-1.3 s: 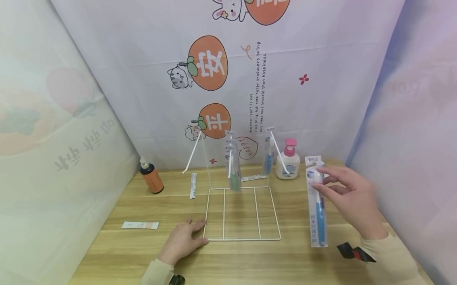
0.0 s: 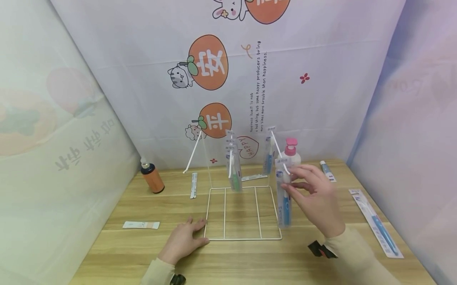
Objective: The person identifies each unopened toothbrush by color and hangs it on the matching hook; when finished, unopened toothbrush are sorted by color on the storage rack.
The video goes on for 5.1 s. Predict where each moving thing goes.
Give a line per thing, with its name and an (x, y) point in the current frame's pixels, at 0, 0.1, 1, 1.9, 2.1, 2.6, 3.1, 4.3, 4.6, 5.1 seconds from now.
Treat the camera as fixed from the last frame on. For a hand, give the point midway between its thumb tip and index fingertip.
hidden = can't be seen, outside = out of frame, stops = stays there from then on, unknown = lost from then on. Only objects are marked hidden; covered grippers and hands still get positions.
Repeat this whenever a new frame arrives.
packaged blue toothbrush: (284, 195) (282, 188) (271, 165) (274, 164) (272, 161) stops
packaged blue toothbrush: (376, 222) (376, 222) (376, 222) (376, 222) (376, 222) (376, 222) (376, 222) (375, 221) (376, 219) (365, 212)
right hand: (289, 181) (287, 175) (278, 149) (279, 147) (283, 150) (316, 159) (368, 187) (365, 197) (366, 195) (358, 186)

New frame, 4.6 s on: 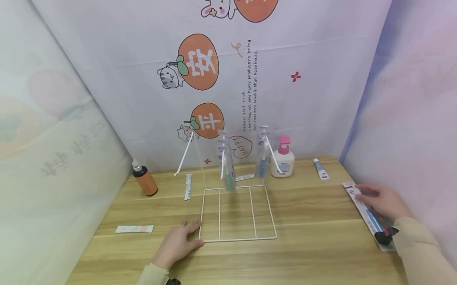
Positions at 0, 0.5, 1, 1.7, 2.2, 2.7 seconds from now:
packaged blue toothbrush: (368, 216) (357, 209) (324, 199) (293, 208) (278, 194) (268, 172)
right hand: (359, 192) (351, 182) (322, 176) (294, 189) (282, 179) (275, 159)

